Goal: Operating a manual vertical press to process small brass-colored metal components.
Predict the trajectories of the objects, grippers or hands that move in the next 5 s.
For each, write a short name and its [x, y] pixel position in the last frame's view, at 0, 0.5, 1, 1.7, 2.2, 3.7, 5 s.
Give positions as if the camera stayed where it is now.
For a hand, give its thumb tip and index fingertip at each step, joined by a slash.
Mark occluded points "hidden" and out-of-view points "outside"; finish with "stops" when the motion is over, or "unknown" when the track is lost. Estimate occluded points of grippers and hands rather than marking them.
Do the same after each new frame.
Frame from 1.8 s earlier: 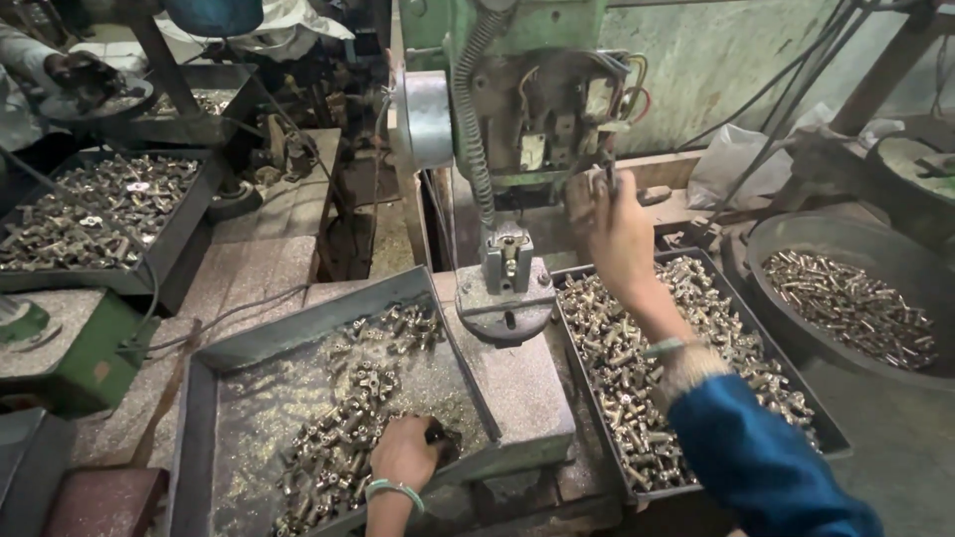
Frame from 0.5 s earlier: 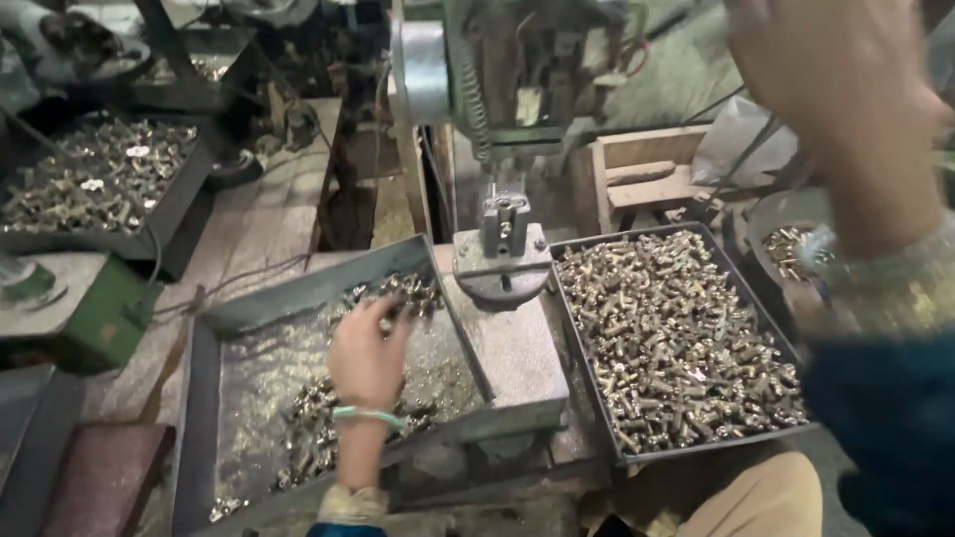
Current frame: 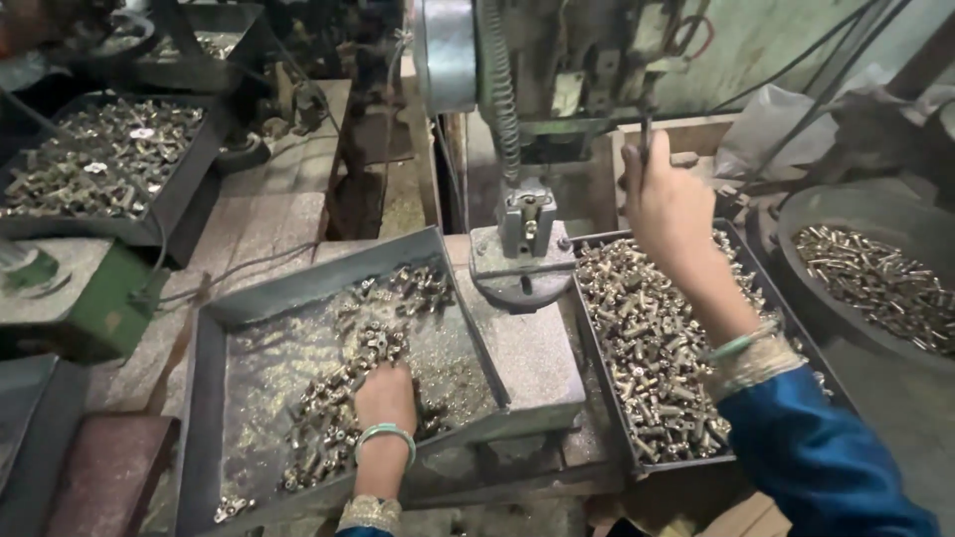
press lever with black knob: [646, 137] outside outside [644, 141] outside [669, 143] outside
small brass fitting: [530, 224] [551, 237] hidden hidden hidden hidden hidden
small brass fitting: hidden [437, 320] [526, 219] [529, 220] [538, 214] hidden hidden
small brass fitting: hidden hidden hidden hidden [425, 385] [531, 213] [542, 214]
left hand: [397, 383]/[400, 380] [431, 352]/[442, 332] [516, 279]/[530, 248] [427, 414]/[414, 400] [434, 386]/[433, 370] [443, 404]/[435, 388] [494, 299]/[507, 270]
right hand: [635, 160]/[652, 151] [556, 251]/[562, 226] outside [632, 162]/[654, 162] [537, 239]/[544, 220] [664, 181]/[684, 179] [548, 228]/[553, 214]

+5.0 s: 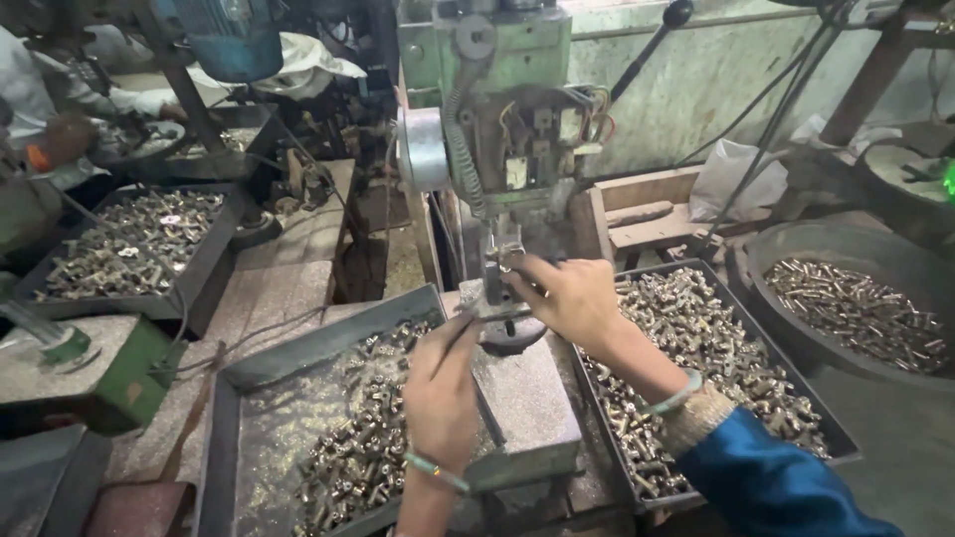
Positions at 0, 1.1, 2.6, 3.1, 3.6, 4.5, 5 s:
press lever with black knob: [642, 57] [608, 194] [643, 53] [618, 192] [602, 203] [643, 42] [643, 42]
small brass fitting: [470, 312] [501, 270] hidden hidden hidden hidden hidden
left hand: [467, 344]/[477, 318] [420, 469]/[423, 457] [506, 277]/[496, 260] [412, 392]/[390, 376] [394, 451]/[398, 442] [504, 301]/[502, 281] [468, 337]/[472, 322]
right hand: [512, 277]/[516, 265] [606, 232]/[626, 229] [700, 70]/[719, 48] [645, 204]/[669, 203] [590, 232]/[591, 234] [646, 263]/[656, 234] [661, 61]/[662, 56]

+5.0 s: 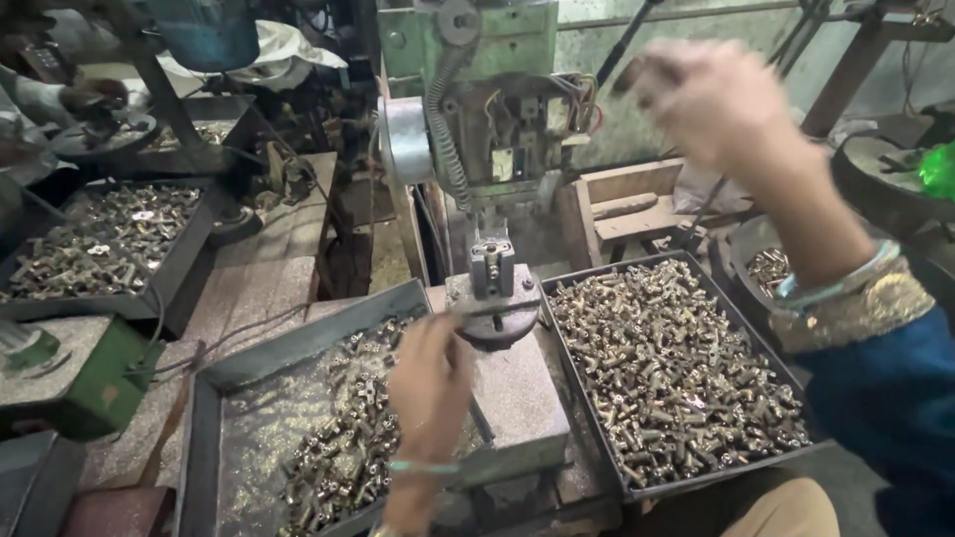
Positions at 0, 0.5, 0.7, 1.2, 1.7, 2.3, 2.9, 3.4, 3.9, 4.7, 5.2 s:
press lever with black knob: [627, 37] [609, 159] [603, 198] [613, 181] [613, 181] [639, 52] [583, 194] [633, 49] [633, 49] [626, 55] [638, 98]
small brass fitting: [492, 267] [492, 267] [492, 267] [492, 267] [546, 256] hidden hidden hidden hidden hidden hidden
small brass fitting: hidden hidden hidden hidden [436, 366] [498, 276] [498, 276] [501, 267] hidden hidden hidden
left hand: [461, 339]/[465, 324] [388, 467]/[375, 446] [390, 455]/[383, 450] [375, 451]/[374, 430] [432, 381]/[429, 360] [473, 334]/[455, 310] [405, 474]/[386, 450] [397, 439]/[371, 431] [494, 310]/[486, 289] [499, 291]/[499, 267] [487, 341]/[464, 297]

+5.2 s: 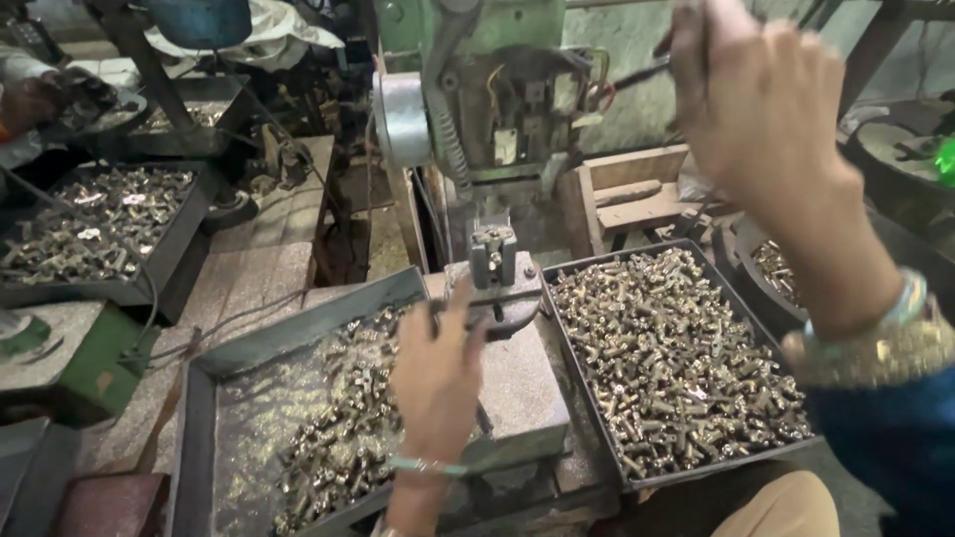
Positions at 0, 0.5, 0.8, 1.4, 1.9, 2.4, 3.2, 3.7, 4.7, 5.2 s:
press lever with black knob: [648, 72] [644, 103] [589, 180] [641, 26] [641, 26] [634, 33] [647, 21] [647, 21] [647, 21] [614, 112]
small brass fitting: [494, 255] [494, 255] [494, 255] [494, 261] [575, 277] hidden hidden hidden hidden hidden
left hand: [486, 327]/[463, 282] [440, 374]/[418, 356] [378, 470]/[379, 460] [390, 451]/[396, 428] [480, 295]/[496, 271] [426, 345]/[416, 328] [374, 448]/[381, 421] [376, 458]/[370, 431] [492, 300]/[502, 275] [382, 350]/[379, 323]
right hand: [683, 31]/[704, 77] [661, 91]/[698, 133] [587, 213]/[611, 208] [497, 280]/[501, 256] [569, 283]/[567, 263] outside [573, 240]/[571, 241] [535, 254]/[536, 242] [643, 278]/[660, 242] unknown

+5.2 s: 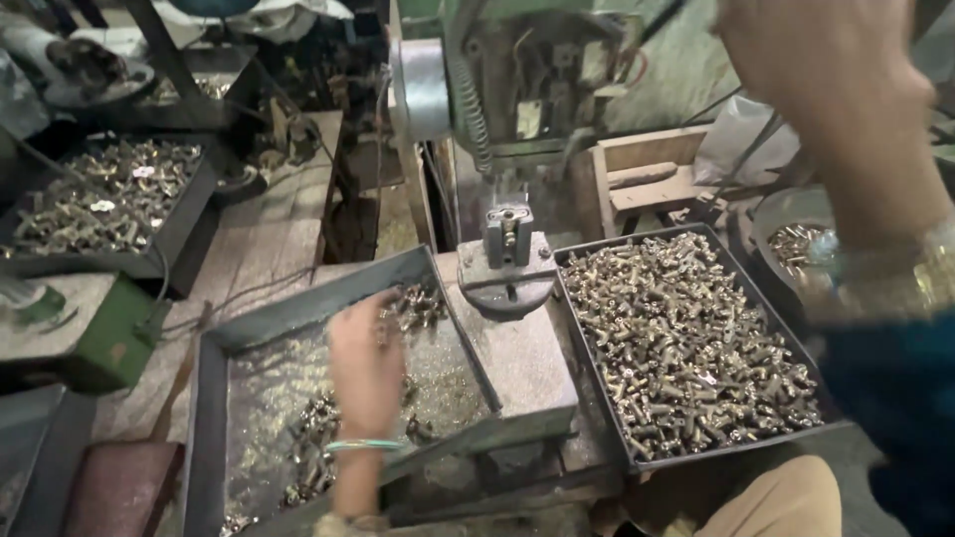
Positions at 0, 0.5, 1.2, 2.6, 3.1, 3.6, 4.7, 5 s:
press lever with black knob: [643, 78] [612, 151] outside [618, 144] outside outside [627, 149] outside
small brass fitting: [509, 236] [509, 236] [557, 217] hidden hidden hidden hidden hidden
small brass fitting: hidden hidden [462, 298] [514, 223] [516, 234] hidden hidden hidden
left hand: [396, 320]/[393, 293] [397, 410]/[399, 380] [472, 315]/[462, 302] [384, 399]/[383, 384] [386, 373]/[372, 360] [523, 249]/[513, 235] [397, 378]/[393, 365] [411, 374]/[397, 361]

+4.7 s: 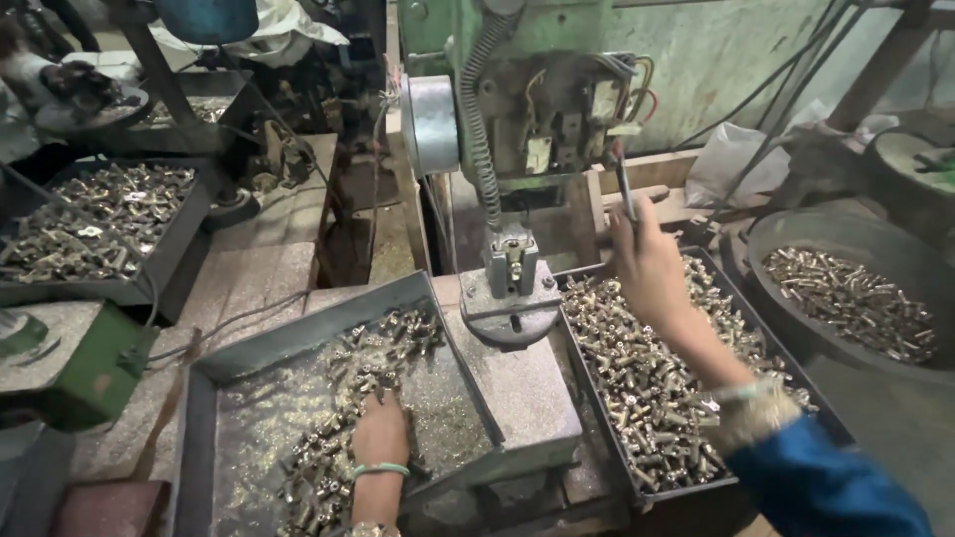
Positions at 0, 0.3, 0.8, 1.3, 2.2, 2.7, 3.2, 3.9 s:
press lever with black knob: [624, 188] [677, 26] [677, 26] [675, 28] [673, 32] [673, 32] [673, 32] [622, 194]
small brass fitting: hidden hidden [494, 289] [509, 271] [509, 271] hidden hidden hidden
small brass fitting: hidden hidden hidden hidden hidden [441, 365] [509, 267] [510, 271]
left hand: [390, 414]/[386, 400] [404, 410]/[390, 396] [500, 303]/[489, 280] [446, 365]/[429, 347] [424, 463]/[401, 446] [431, 386]/[430, 366] [503, 282]/[508, 295] [327, 454]/[288, 458]
right hand: [616, 216]/[619, 209] [523, 291]/[530, 268] [650, 274]/[665, 254] unknown

